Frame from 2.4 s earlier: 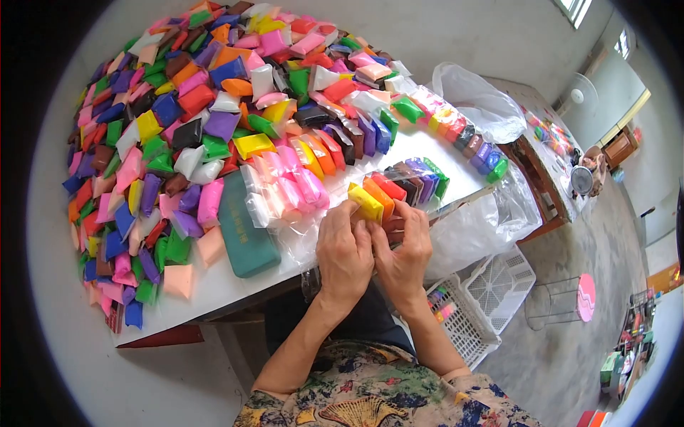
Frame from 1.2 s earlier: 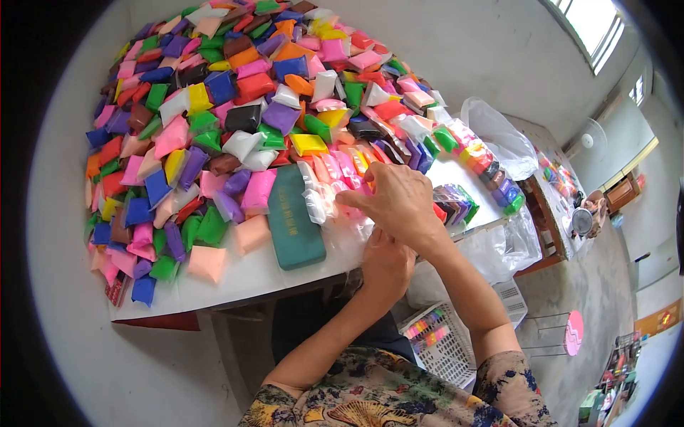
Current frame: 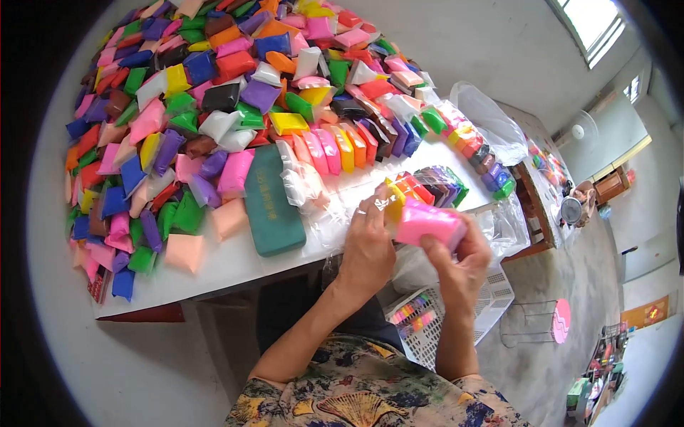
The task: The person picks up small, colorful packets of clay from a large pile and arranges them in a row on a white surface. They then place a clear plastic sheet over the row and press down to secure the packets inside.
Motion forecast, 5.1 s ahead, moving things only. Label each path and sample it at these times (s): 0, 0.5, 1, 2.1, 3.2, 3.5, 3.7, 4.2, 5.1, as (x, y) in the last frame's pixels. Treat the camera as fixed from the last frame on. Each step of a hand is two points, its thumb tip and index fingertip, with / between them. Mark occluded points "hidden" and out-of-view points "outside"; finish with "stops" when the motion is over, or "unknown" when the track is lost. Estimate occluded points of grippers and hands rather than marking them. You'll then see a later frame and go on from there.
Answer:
pair of pink clay packets: (430, 225) (403, 220) (387, 218) (384, 200) (390, 196) stops
pair of white and peach clay packets: (302, 187) (302, 187) (302, 187) (302, 187) (302, 187) (305, 181) (312, 179) (397, 162) (391, 221)
clear plastic wrapper: (379, 208) (386, 208) (387, 208) (394, 210) (409, 208) (407, 210) (406, 210) (384, 215) (403, 208)
left hand: (385, 222)/(392, 188) (382, 235)/(378, 190) (367, 239)/(364, 193) (365, 230)/(364, 196) (390, 236)/(383, 203) (398, 246)/(393, 220) (393, 243)/(393, 225) (381, 239)/(372, 194) (369, 247)/(354, 194)
right hand: (422, 236)/(438, 211) (396, 231)/(414, 209) (386, 236)/(404, 212) (374, 221)/(395, 217) (299, 200)/(338, 181) (307, 186)/(335, 185) (312, 183)/(337, 183) (396, 170)/(415, 155) (389, 232)/(402, 215)

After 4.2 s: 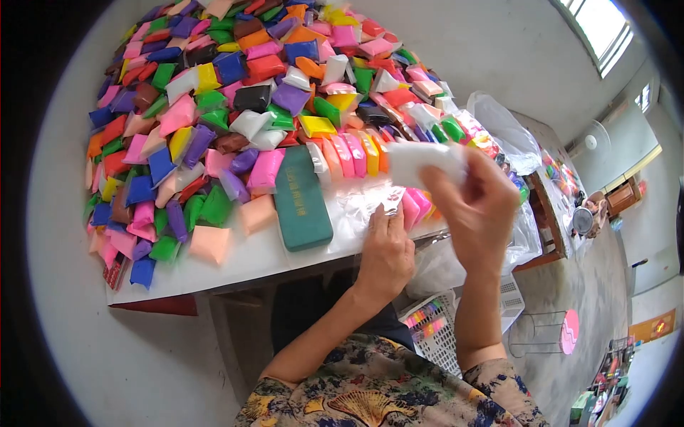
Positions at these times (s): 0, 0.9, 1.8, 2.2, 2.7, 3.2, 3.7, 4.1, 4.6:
pair of white and peach clay packets: (424, 165) (414, 221) (385, 206) (378, 196) (378, 197) stops
clear plastic wrapper: (406, 217) (425, 211) (420, 210) (421, 208) (419, 209) (416, 218) stops
left hand: (402, 239)/(396, 197) (392, 245)/(379, 195) (366, 266)/(345, 253) (372, 269)/(367, 270) (366, 272)/(360, 276) (370, 276)/(353, 265) (370, 231)/(351, 193) (363, 230)/(353, 188) (368, 223)/(361, 173)
right hand: (424, 172)/(440, 160) (412, 232)/(424, 217) (380, 218)/(403, 216) (371, 209)/(393, 219) (371, 213)/(393, 222) (397, 244)/(415, 246) (487, 218)/(497, 209) (474, 206)/(488, 188) (472, 200)/(484, 182)

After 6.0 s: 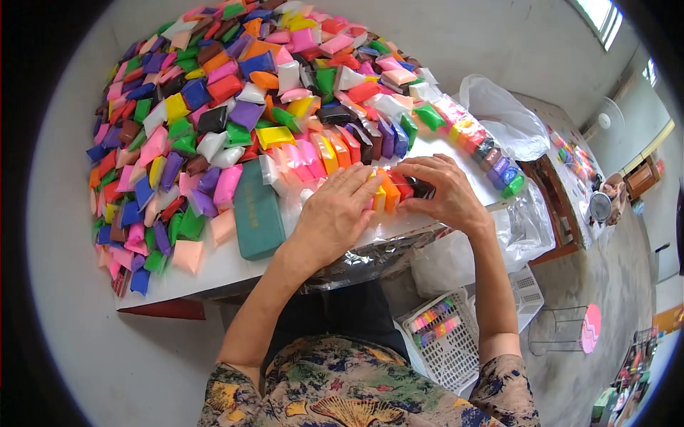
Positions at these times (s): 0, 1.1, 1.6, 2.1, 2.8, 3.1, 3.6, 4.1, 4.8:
left hand: (369, 214)/(379, 174) (395, 203)/(407, 162) (393, 199)/(404, 172) (394, 202)/(400, 184) (405, 204)/(430, 174) (408, 202)/(429, 177) (407, 199)/(427, 173) stops
right hand: (403, 207)/(397, 171) (426, 208)/(435, 156) (427, 201)/(434, 160) (426, 203)/(427, 172) (425, 201)/(428, 173) (424, 201)/(429, 171) (442, 205)/(445, 163) (452, 200)/(455, 165) (441, 226)/(460, 192)

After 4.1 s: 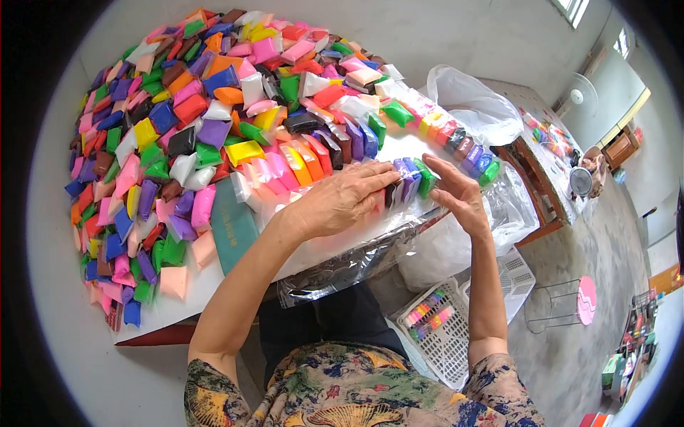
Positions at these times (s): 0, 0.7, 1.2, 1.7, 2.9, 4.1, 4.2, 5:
pair of pink clay packets: hidden hidden hidden hidden (344, 206) (330, 211) (330, 217) (333, 209)
row of multicolored clay packets: (397, 186) (392, 190) (392, 187) (396, 169) (376, 192) stops
clear plastic wrapper: (363, 228) (357, 235) (357, 234) (356, 225) (363, 204) (351, 197) stops
left hand: (379, 200)/(398, 173) (378, 197)/(396, 175) (379, 198)/(398, 176) (380, 198)/(392, 176) (353, 221)/(337, 205) (325, 181)/(313, 190) (329, 191)/(313, 199) (307, 193)/(297, 194)
right hand: (428, 195)/(427, 160) (419, 222)/(434, 186) (402, 239)/(390, 226) (393, 201)/(392, 192) (384, 184)/(390, 181) (372, 180)/(386, 175) stops

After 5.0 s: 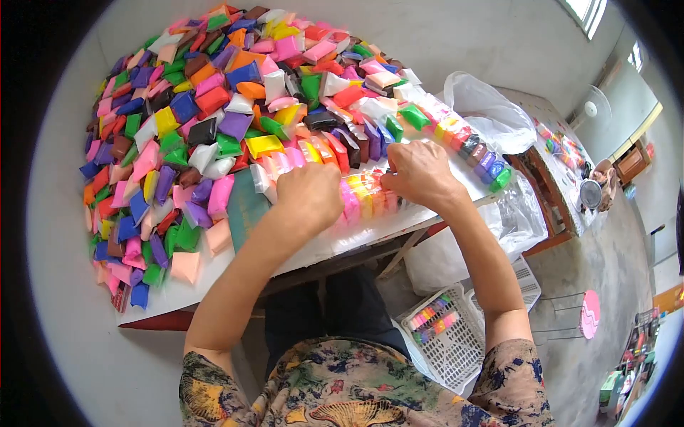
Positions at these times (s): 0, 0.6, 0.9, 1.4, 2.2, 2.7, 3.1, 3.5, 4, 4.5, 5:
pair of pink clay packets: (348, 205) (328, 196) (330, 195) (331, 193) (329, 194) (329, 195) (331, 194) (328, 195) (346, 195) (365, 195) (367, 193)
pair of white and peach clay packets: hidden (304, 207) (307, 206) (305, 206) (304, 205) (305, 205) (305, 206) (304, 205) (319, 205) (335, 205) (339, 199)
row of multicolored clay packets: (389, 191) (403, 196) (411, 184) (408, 183) (408, 185) (410, 186) (410, 185) (402, 185) (424, 183) (419, 181) (420, 178)
clear plastic wrapper: (366, 195) (393, 198) (404, 190) (403, 189) (402, 190) (404, 190) (404, 191) (400, 192) (402, 188) (380, 194) (377, 193)
left hand: (324, 189)/(314, 188) (379, 162)/(381, 159) (388, 176)/(396, 170) (396, 190)/(401, 176) (398, 181)/(391, 170) (399, 183)/(404, 178) (397, 181)/(401, 178) (390, 184)/(394, 178) (389, 216)/(384, 172) (350, 235)/(309, 195) (347, 217)/(318, 186)
right hand: (389, 178)/(400, 171) (392, 172)/(401, 163) (433, 193)/(440, 172) (439, 181)/(443, 177) (441, 173)/(446, 173) (458, 166)/(461, 169) (427, 186)/(427, 175) (410, 195)/(407, 177) (432, 197)/(428, 174) (392, 208)/(389, 175) (382, 207)/(375, 172)

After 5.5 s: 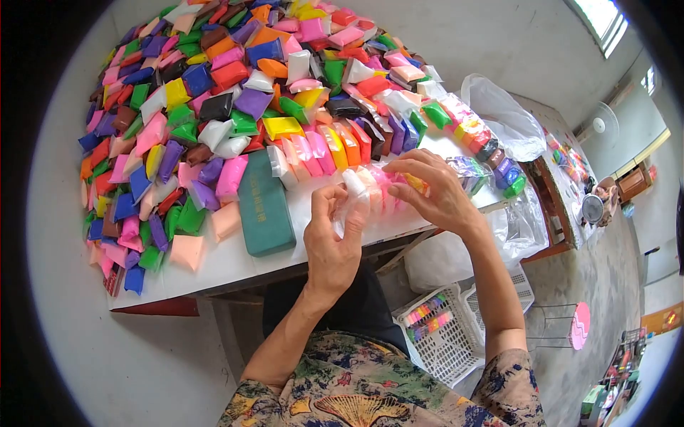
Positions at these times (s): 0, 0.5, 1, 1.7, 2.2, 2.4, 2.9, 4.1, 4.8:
pair of white and peach clay packets: (361, 191) (363, 192) (363, 192) (359, 185) (361, 192) (359, 188) (364, 177) (355, 178) (361, 192)
clear plastic wrapper: (399, 192) (397, 194) (396, 196) (409, 182) (405, 186) (397, 183) (413, 185) (419, 186) (415, 193)
left hand: (360, 204)/(348, 192) (340, 183)/(343, 195) (340, 183)/(339, 205) (342, 190)/(333, 205) (330, 189)/(327, 190) (346, 206)/(333, 171) (373, 215)/(379, 183) (401, 208)/(398, 181) (354, 215)/(359, 183)
right hand: (391, 191)/(391, 169) (382, 173)/(393, 173) (383, 176)/(393, 178) (374, 205)/(377, 193) (409, 201)/(420, 175) (395, 207)/(400, 180) (427, 197)/(434, 179) (441, 190)/(442, 170) (434, 194)/(439, 172)

